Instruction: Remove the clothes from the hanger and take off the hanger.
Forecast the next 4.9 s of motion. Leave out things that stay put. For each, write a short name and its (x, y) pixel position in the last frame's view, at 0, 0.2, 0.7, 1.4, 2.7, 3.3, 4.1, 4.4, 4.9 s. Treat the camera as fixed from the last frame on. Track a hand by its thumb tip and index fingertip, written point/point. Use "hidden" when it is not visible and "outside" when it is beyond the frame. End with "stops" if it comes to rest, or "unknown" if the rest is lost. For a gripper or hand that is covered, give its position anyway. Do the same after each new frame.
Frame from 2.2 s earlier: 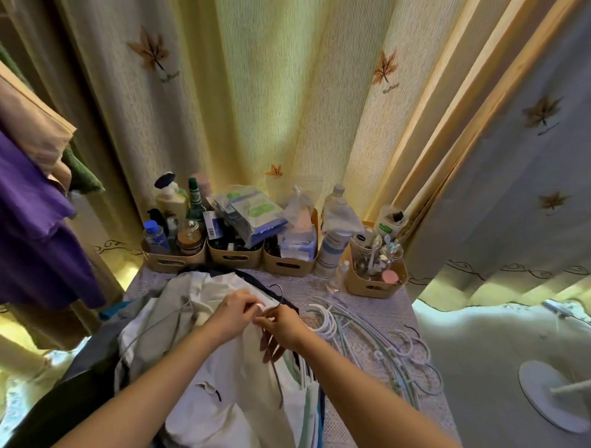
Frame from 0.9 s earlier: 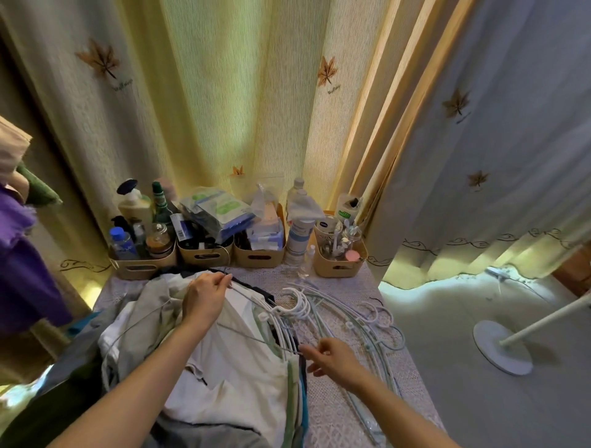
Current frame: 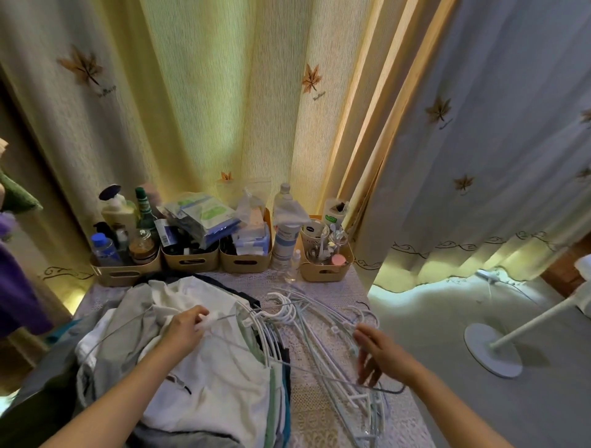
grey wire hanger: (309, 346) (342, 329) (340, 345) hidden hidden hidden hidden hidden hidden
white T-shirt: (194, 356) (182, 349) (155, 344) stops
white plastic hanger: hidden hidden hidden (256, 329) (248, 322) (255, 323) (341, 347) hidden hidden
white top: (235, 379) (235, 379) (235, 379) (217, 345) (207, 342) (208, 352) (215, 345) (204, 341) (186, 366)
left hand: (201, 330)/(205, 319) (166, 332)/(170, 336) (259, 379)/(253, 374) (254, 403)/(258, 375) (258, 393)/(263, 380) (223, 384)/(227, 375) (232, 369)/(227, 365) (225, 368)/(217, 373) (198, 369)/(189, 344)
right hand: (353, 334)/(355, 343) (389, 333)/(385, 336) (356, 352)/(351, 360) (263, 356)/(269, 359) (248, 332)/(247, 332) (265, 299)/(259, 302) (357, 339)/(364, 340) (280, 338)/(270, 341) (246, 328)/(247, 327)

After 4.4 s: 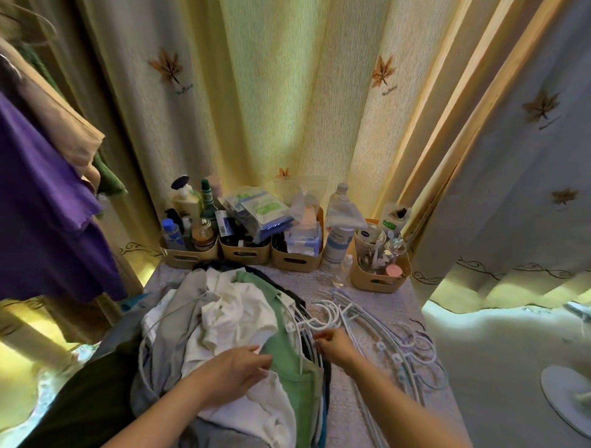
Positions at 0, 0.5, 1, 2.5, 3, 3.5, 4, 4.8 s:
white top: (249, 342) (231, 359) (216, 343) stops
white plastic hanger: (295, 333) (294, 329) (286, 324) hidden hidden hidden hidden hidden
green top: (288, 365) (288, 365) (255, 355) (241, 328) (247, 367) stops
white plastic hanger: hidden hidden hidden (298, 336) (297, 332) (294, 327) (292, 332) (279, 325)
cream top: hidden (310, 390) (310, 390) (310, 390) (275, 338) (275, 345) (278, 355) (274, 355)
left hand: (267, 367)/(258, 370) (241, 361)/(235, 335) (286, 404)/(287, 382) (255, 353)/(248, 319) (285, 377)/(293, 357) (297, 397)/(292, 392) (269, 331)/(260, 309) (279, 307)/(278, 303)
right hand: (323, 345)/(312, 346) (290, 330)/(291, 329) (283, 314)/(285, 315) (345, 343)/(337, 344) (294, 338)/(295, 343) (287, 315)/(285, 321) (286, 331)/(285, 327) (270, 323)/(267, 320)

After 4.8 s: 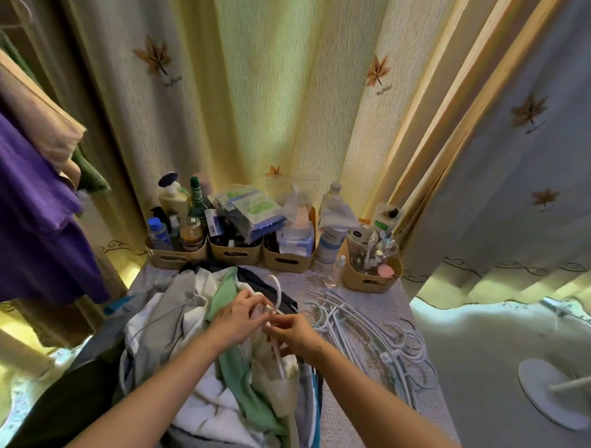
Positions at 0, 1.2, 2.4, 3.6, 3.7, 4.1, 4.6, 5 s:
white plastic hanger: (272, 328) (278, 321) (376, 362) hidden hidden hidden hidden hidden
cream top: (268, 360) (280, 367) (247, 370) (239, 353) stops
pale blue plastic hanger: hidden hidden (297, 338) (285, 340) (283, 341) (288, 327) (327, 328) (394, 361)
grey top: hidden hidden (260, 341) (258, 349) (257, 350) (260, 353) (260, 352) (269, 348)
left hand: (273, 310)/(272, 306) (272, 293)/(269, 292) (230, 378)/(242, 340) (297, 402)/(293, 397) (294, 407)/(290, 400) (293, 400)/(300, 400) (280, 376)/(278, 372) (291, 373)/(282, 374)
right hand: (263, 327)/(260, 323) (304, 373)/(304, 387) (415, 404)/(420, 415) (290, 379)/(295, 393) (289, 369)/(293, 387) (285, 316)/(285, 333) (357, 306)/(349, 303) (425, 363)/(420, 354)

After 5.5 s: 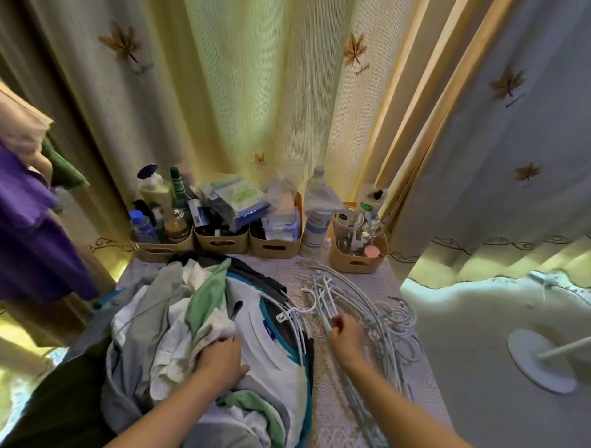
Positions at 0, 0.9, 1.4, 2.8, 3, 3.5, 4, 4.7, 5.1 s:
cream top: (215, 330) (226, 335) stops
grey top: (222, 356) (243, 306) (243, 306) (243, 306) (243, 306) (243, 306) hidden hidden hidden
white plastic hanger: (291, 325) (291, 325) (289, 326) (325, 306) (376, 316) (367, 324) hidden hidden hidden
pale white T-shirt: (263, 360) (276, 360) (261, 368) (246, 385) (265, 384) (271, 394) stops
lavender wire hanger: hidden hidden hidden hidden hidden hidden (283, 317) (274, 323) (269, 319)
teal shirt: (280, 340) (280, 340) (280, 340) (280, 340) (280, 340) (280, 340) (286, 365) (283, 378) (283, 372)
left hand: (249, 359)/(236, 329) (250, 367)/(264, 365) (252, 371)/(261, 364) (272, 375)/(266, 383) (274, 385)/(268, 366) (267, 385)/(290, 353) (284, 386)/(291, 365) (288, 346)/(279, 355) (277, 322)/(278, 336)
right hand: (336, 328)/(331, 322) (314, 352)/(306, 345) (302, 351)/(298, 351) (349, 291)/(345, 293) (410, 316)/(404, 319) (374, 331)/(374, 323) (292, 346)/(289, 348) (281, 359)/(287, 365) (288, 371)/(294, 365)

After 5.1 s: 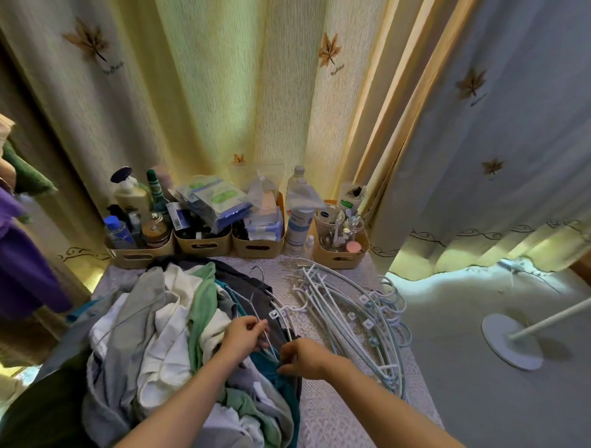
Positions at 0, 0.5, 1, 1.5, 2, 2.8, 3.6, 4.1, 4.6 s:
lavender wire hanger: (256, 319) (262, 312) (256, 314) (253, 317) (255, 314) (258, 317) (247, 314) (285, 322) (367, 332)
teal shirt: (272, 369) (274, 373) (273, 375) (267, 378) (267, 375) (268, 375) (262, 378) (264, 395) (264, 395)
left hand: (263, 322)/(265, 335) (267, 304)/(271, 316) (264, 306)/(268, 317) (259, 315)/(264, 327) (260, 306)/(267, 316) (259, 295)/(266, 303) (250, 299)/(257, 308) (280, 278)/(281, 288) (327, 343)/(329, 348)
right hand: (277, 369)/(283, 363) (284, 391)/(291, 380) (282, 408)/(287, 370) (279, 419)/(283, 392) (285, 414)/(290, 403) (284, 386)/(287, 388) (275, 408)/(267, 402) (332, 328)/(324, 331) (354, 292)/(344, 294)

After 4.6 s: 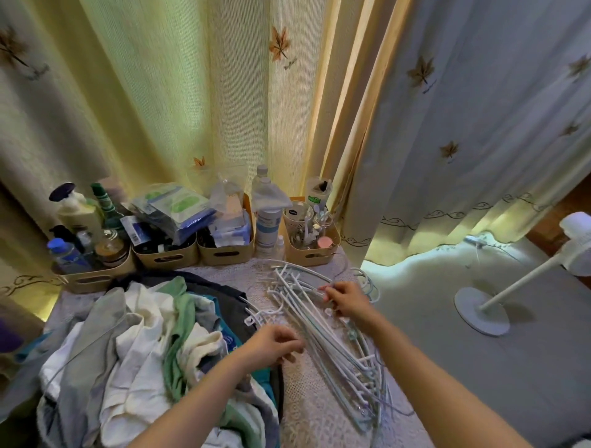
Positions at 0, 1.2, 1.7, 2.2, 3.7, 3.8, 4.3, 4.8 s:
white plastic hanger: (257, 320) (236, 331) (230, 321) (265, 316) (334, 303) stops
dark grey top: (238, 319) (224, 346) (207, 357) (215, 362) (223, 340) stops
left hand: (303, 345)/(305, 350) (252, 372)/(250, 366) (249, 396)/(248, 390) (231, 373)/(229, 374) (228, 376)/(234, 353) (244, 356)/(247, 332) (250, 371)/(254, 353) (249, 372)/(254, 357)
right hand: (326, 289)/(317, 292) (242, 337)/(236, 335) (218, 299)/(216, 302) (257, 289)/(257, 293) (269, 328)/(267, 331) (266, 324)/(269, 327) (270, 322)/(267, 314) (296, 326)/(290, 327)

